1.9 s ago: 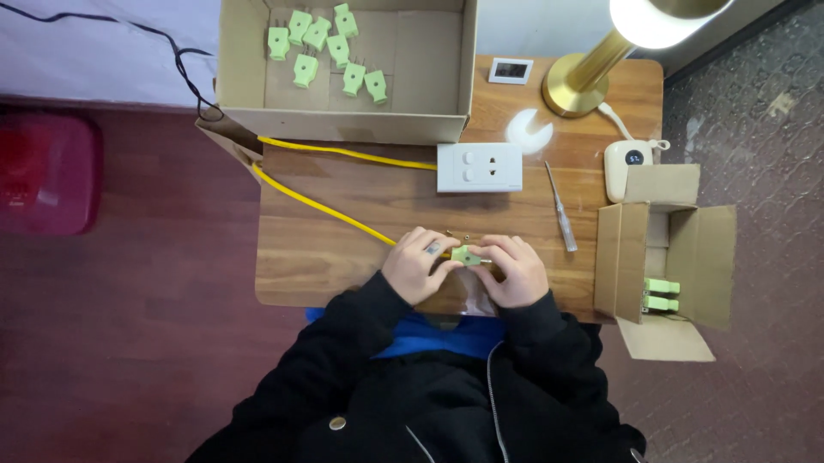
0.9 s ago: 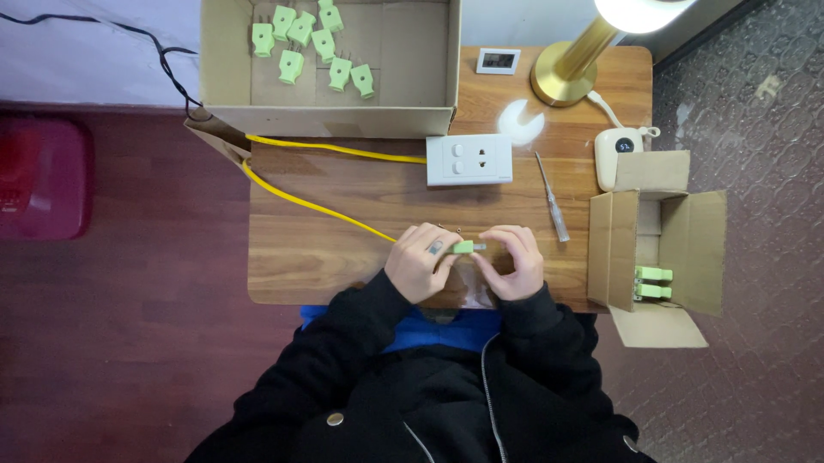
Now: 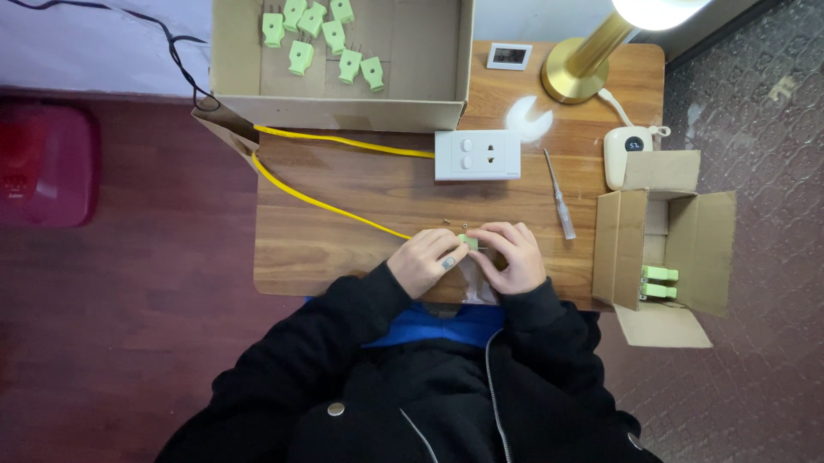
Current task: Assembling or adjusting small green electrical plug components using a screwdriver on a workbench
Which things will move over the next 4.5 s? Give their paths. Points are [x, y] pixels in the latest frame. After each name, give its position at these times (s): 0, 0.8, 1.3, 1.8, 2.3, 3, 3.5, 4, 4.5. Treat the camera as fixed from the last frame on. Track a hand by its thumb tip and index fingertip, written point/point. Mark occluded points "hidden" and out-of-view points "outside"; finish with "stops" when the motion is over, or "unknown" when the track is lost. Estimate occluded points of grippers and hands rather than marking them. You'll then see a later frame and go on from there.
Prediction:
light green two-pin plug: [467, 242] [465, 243] [466, 244] [470, 244] [469, 244] [463, 246] [471, 247] [443, 201] [442, 201]
yellow cable: [332, 208] [333, 208] [333, 208] [333, 209] [333, 209] [331, 210] [334, 206] [322, 226] [319, 224]
left hand: [461, 254]/[466, 248] [468, 222]/[457, 222] [462, 224]/[457, 221] [462, 249]/[456, 237] [457, 253]/[450, 247] [456, 253]/[456, 248] [463, 252]/[464, 244] [445, 211]/[445, 200] [446, 208]/[444, 199]
right hand: [468, 252]/[469, 234] [467, 252]/[468, 234] [466, 251]/[468, 233] [467, 252]/[470, 234] [467, 252]/[466, 234] [464, 254]/[466, 239] [467, 256]/[468, 236] [465, 228]/[461, 224] [449, 222]/[456, 228]

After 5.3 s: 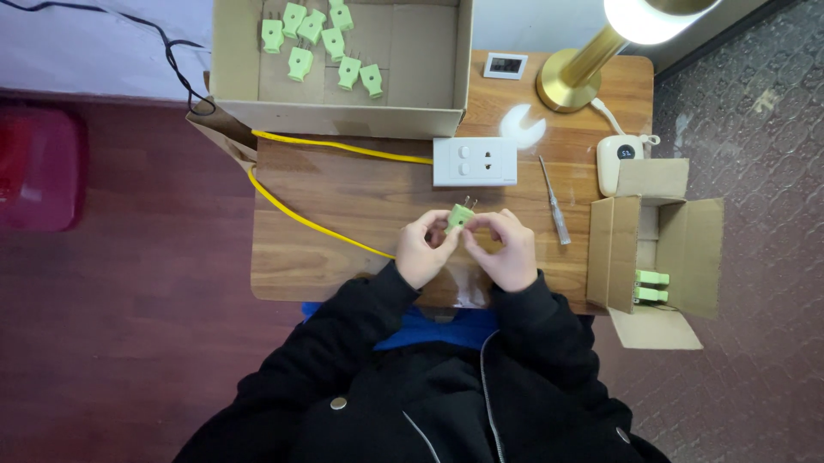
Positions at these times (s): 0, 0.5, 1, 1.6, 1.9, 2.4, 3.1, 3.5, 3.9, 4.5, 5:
clear-handled screwdriver: [554, 203] [554, 203] [554, 203] [554, 205] [555, 216] [503, 256] [499, 251] [496, 250] [499, 249] [498, 241] [499, 240]
right hand: [464, 233]/[467, 229] [464, 227]/[465, 224] [526, 223]/[528, 214] [553, 221]/[566, 224] [562, 230]/[569, 229] [509, 266]/[509, 260] [510, 265]/[505, 259] [509, 266]/[503, 260] [506, 257]/[505, 246] [509, 249]/[498, 230] [515, 251]/[512, 244]

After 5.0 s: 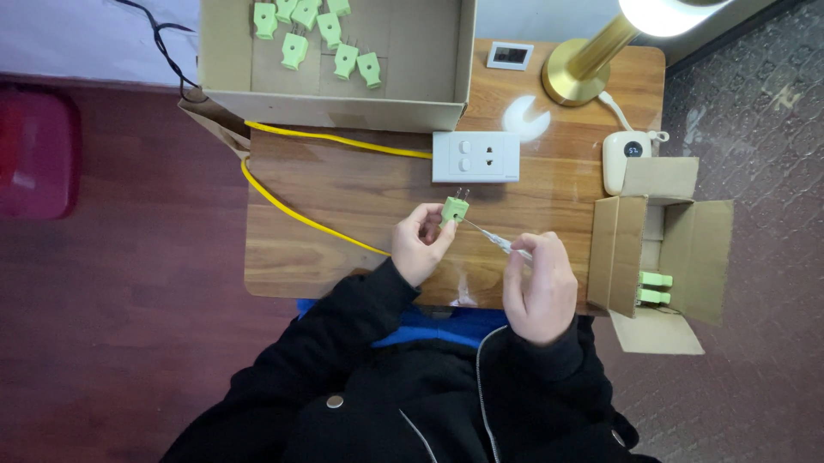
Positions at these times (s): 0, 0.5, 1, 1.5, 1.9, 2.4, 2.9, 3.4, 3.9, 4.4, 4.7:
right hand: [516, 254]/[514, 247] [510, 259]/[507, 252] [512, 257]/[507, 244] [504, 262]/[507, 252] [500, 260]/[508, 261] [505, 252]/[519, 274] [509, 269]/[504, 261] [498, 266]/[497, 257] [493, 257]/[499, 264] [496, 262]/[506, 251] [496, 260]/[501, 256]

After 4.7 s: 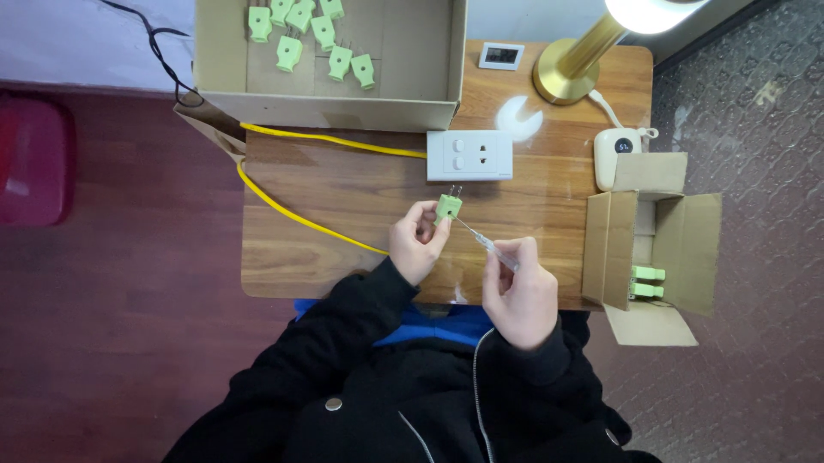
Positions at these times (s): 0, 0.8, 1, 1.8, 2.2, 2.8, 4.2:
light green two-pin plug: [448, 207] [447, 206] [444, 203] [448, 204] [458, 204] [481, 165] [486, 155]
yellow cable: [315, 226] [315, 227] [314, 227] [314, 227] [315, 219] [343, 202] [357, 154]
clear-handled screwdriver: [487, 243] [494, 240] [546, 225] [542, 205] stops
left hand: [446, 221]/[443, 210] [445, 218]/[441, 206] [444, 216]/[439, 203] [447, 216]/[440, 202] [455, 218]/[452, 200] [447, 210]/[458, 190] [460, 180]/[457, 153]
right hand: [491, 256]/[495, 252] [505, 248]/[511, 245] [555, 236]/[565, 236] [546, 223]/[556, 214] [485, 230]/[468, 228] [477, 185]/[467, 173] [482, 162]/[490, 141]

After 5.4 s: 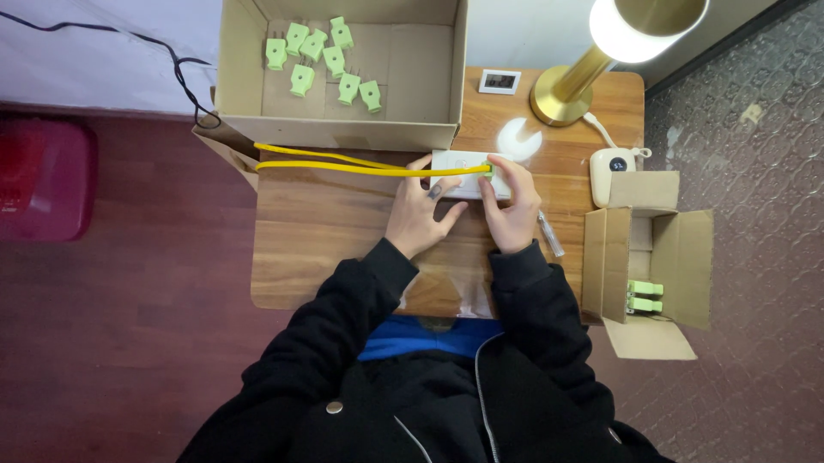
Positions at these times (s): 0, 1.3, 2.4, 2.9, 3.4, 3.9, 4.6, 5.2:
left hand: [466, 204]/[459, 181] [463, 199]/[442, 155] stops

